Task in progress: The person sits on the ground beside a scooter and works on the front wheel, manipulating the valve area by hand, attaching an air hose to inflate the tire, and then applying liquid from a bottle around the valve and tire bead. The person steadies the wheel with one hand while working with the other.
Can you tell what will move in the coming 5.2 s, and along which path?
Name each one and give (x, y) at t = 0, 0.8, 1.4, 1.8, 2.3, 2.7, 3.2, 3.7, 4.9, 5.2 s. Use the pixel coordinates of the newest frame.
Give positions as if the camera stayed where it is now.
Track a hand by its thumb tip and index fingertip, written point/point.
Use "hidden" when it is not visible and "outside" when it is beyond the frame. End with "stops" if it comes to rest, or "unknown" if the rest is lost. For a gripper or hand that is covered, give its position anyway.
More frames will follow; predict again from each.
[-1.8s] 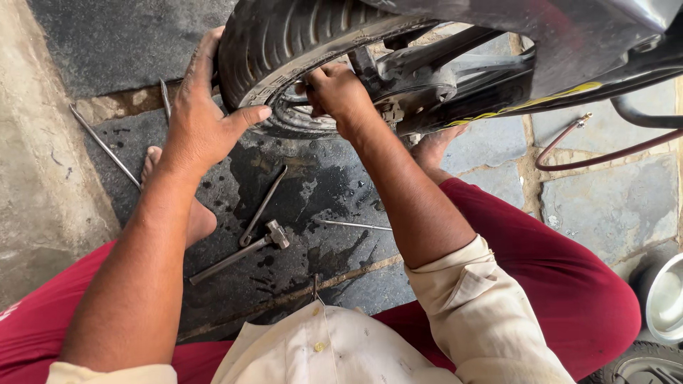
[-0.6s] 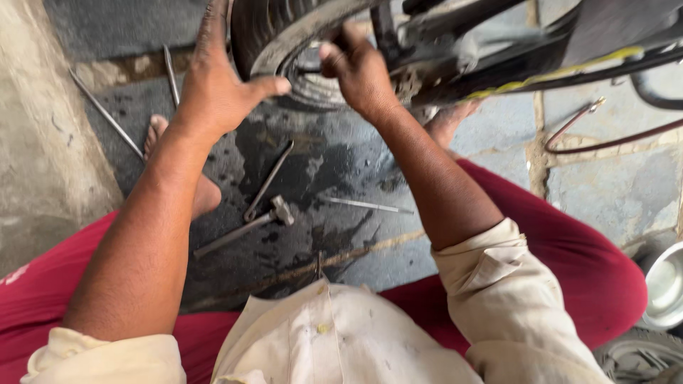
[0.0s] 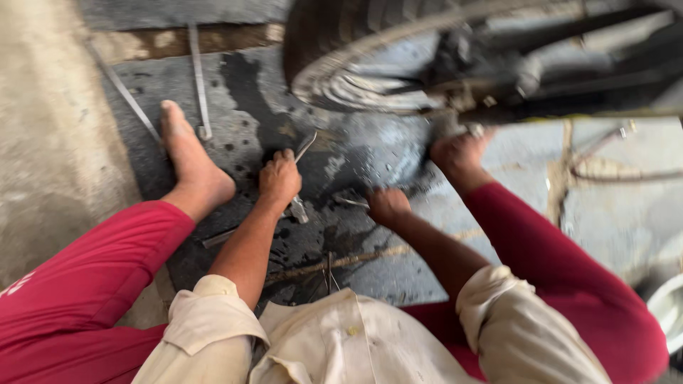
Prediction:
red air hose with brass nozzle: (608, 178) (608, 178) (608, 178) (608, 178) (608, 178) (608, 178) (608, 178) (608, 178) outside outside
small metal hammer: (256, 224) (256, 224) (256, 224) (256, 224) (256, 224) (256, 224) (259, 224) (251, 183) hidden hidden
long steel tire lever: (126, 96) (84, 75) (102, 59) (130, 107) outside outside hidden hidden hidden hidden
steel lever with ring end: (198, 81) (76, 69) (84, 80) (130, 154) outside outside hidden hidden hidden hidden
short dark tire lever: (292, 163) (150, 119) (137, 125) (216, 173) outside outside hidden hidden hidden hidden
thin steel rod with flat tip: (363, 204) (320, 175) (306, 154) (204, 152) outside outside outside hidden hidden hidden
left hand: (294, 160)/(288, 146) (144, 88)/(122, 86) (131, 75)/(114, 68) (172, 112)/(197, 115) outside (92, 117)/(120, 136) outside (236, 200)/(240, 185) (278, 140)/(283, 119) (427, 239)/(459, 201)
right hand: (362, 209)/(368, 197) (322, 180)/(325, 177) (295, 146)/(304, 147) (188, 111)/(197, 104) (281, 161)/(276, 158) (218, 165)/(202, 148) (285, 214)/(283, 208) (296, 186)/(271, 164) (647, 163)/(627, 165) outside

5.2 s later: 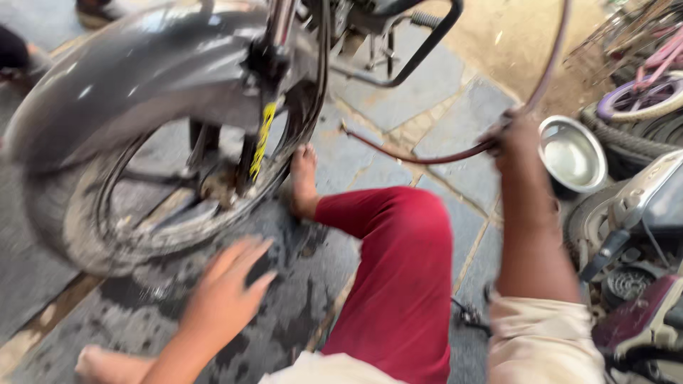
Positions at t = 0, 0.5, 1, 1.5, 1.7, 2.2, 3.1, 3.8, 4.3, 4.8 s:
motorcycle front wheel: (171, 187) (171, 187) (171, 187) (171, 187) (171, 187) (159, 190) (161, 197) (162, 203) stops
red air hose with brass nozzle: (470, 153) (460, 251) (406, 215) (359, 197) (383, 177) (364, 160) (373, 176) (368, 177) (306, 212) (326, 200)
left hand: (267, 282)/(259, 245) (314, 267)/(312, 250) (219, 303)/(215, 282) (212, 304)/(211, 296) (195, 309)/(179, 291) (146, 250)/(63, 227) (146, 246)/(63, 228) (149, 251)/(57, 228) (94, 295)/outside unknown
right hand: (509, 107)/(498, 116) (507, 156)/(520, 152) (259, 285)/(247, 268) (233, 301)/(231, 302) (236, 292)/(237, 293) (173, 223)/(180, 211) (173, 233)/(177, 218) (168, 230)/(176, 218) (199, 215)/(209, 210) (187, 206)/(200, 196)

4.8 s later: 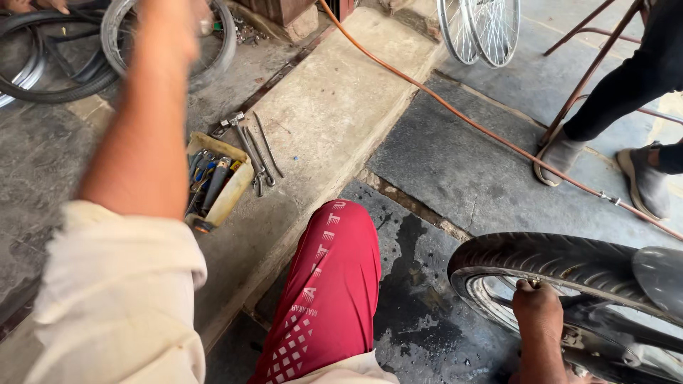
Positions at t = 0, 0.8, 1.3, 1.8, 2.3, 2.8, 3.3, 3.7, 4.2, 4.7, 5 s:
motorcycle front wheel: (555, 288) (555, 288) (560, 281) (556, 278) (552, 278) (560, 278) (551, 277) (549, 275) stops
left hand: (214, 12)/(215, 22) (447, 236)/(465, 193) (498, 275)/(523, 220) (498, 274)/(524, 219) (496, 276)/(524, 220) (500, 273)/(526, 220) (500, 274)/(526, 218) (498, 272)/(520, 215) (491, 267)/(515, 212) (487, 265)/(520, 214) (485, 264)/(519, 214)

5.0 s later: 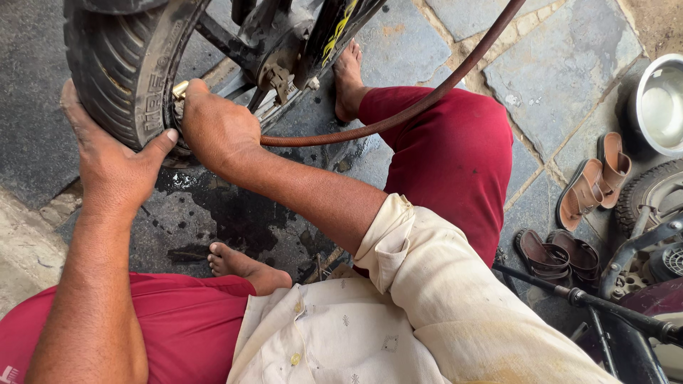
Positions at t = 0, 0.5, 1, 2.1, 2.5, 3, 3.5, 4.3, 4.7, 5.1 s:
red air hose with brass nozzle: (422, 107) (415, 109) (416, 109) (415, 110) (436, 98) (419, 109) (412, 113) stops
left hand: (172, 143)/(75, 86) (172, 143)/(71, 87) (169, 144)/(69, 89) (168, 141)/(61, 92) (176, 140)/(69, 82) (169, 141)/(62, 89) stops

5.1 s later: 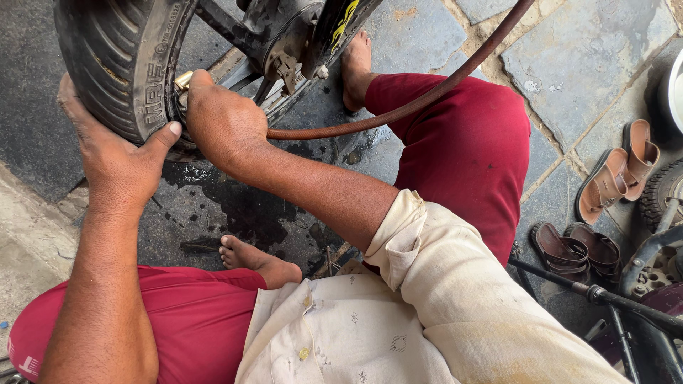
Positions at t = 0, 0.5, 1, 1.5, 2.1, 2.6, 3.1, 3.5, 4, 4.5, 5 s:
red air hose with brass nozzle: (425, 100) (425, 100) (425, 100) (424, 100) (425, 101) (421, 102) (421, 102) (431, 94) (433, 94) (428, 97) (464, 96)
right hand: (202, 112)/(210, 100) (202, 112)/(210, 99) (202, 112)/(210, 99) (202, 112)/(210, 99) (202, 112)/(210, 99) (203, 112)/(209, 99) (203, 111)/(209, 100) (204, 106)/(211, 97) (208, 108)/(212, 99) (206, 108)/(211, 98) (250, 113)/(251, 100)

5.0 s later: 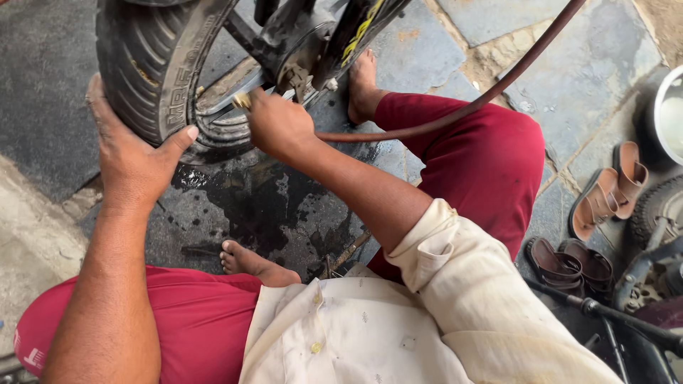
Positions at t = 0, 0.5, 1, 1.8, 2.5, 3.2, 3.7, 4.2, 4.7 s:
motorcycle front wheel: (213, 69) (242, 83) (361, 71) (384, 65) (385, 75) (352, 105) (341, 112) (234, 85) (227, 60)
red air hose with brass nozzle: (470, 109) (549, 88) outside stops
left hand: (192, 135)/(95, 80) (225, 157)/(134, 101) (344, 241)/(316, 188) (327, 232)/(312, 177) (352, 229)/(329, 158) (355, 225)/(342, 150) (349, 235)/(321, 159) (216, 155)/(139, 118) (154, 109)/(75, 75)
right hand: (264, 119)/(265, 107) (353, 113)/(363, 84) (399, 60)/(402, 38) (387, 44)/(392, 27) (384, 43)/(390, 27) (370, 86)/(374, 58) (383, 174)/(370, 158) (234, 147)/(236, 92) (295, 173)/(287, 155)

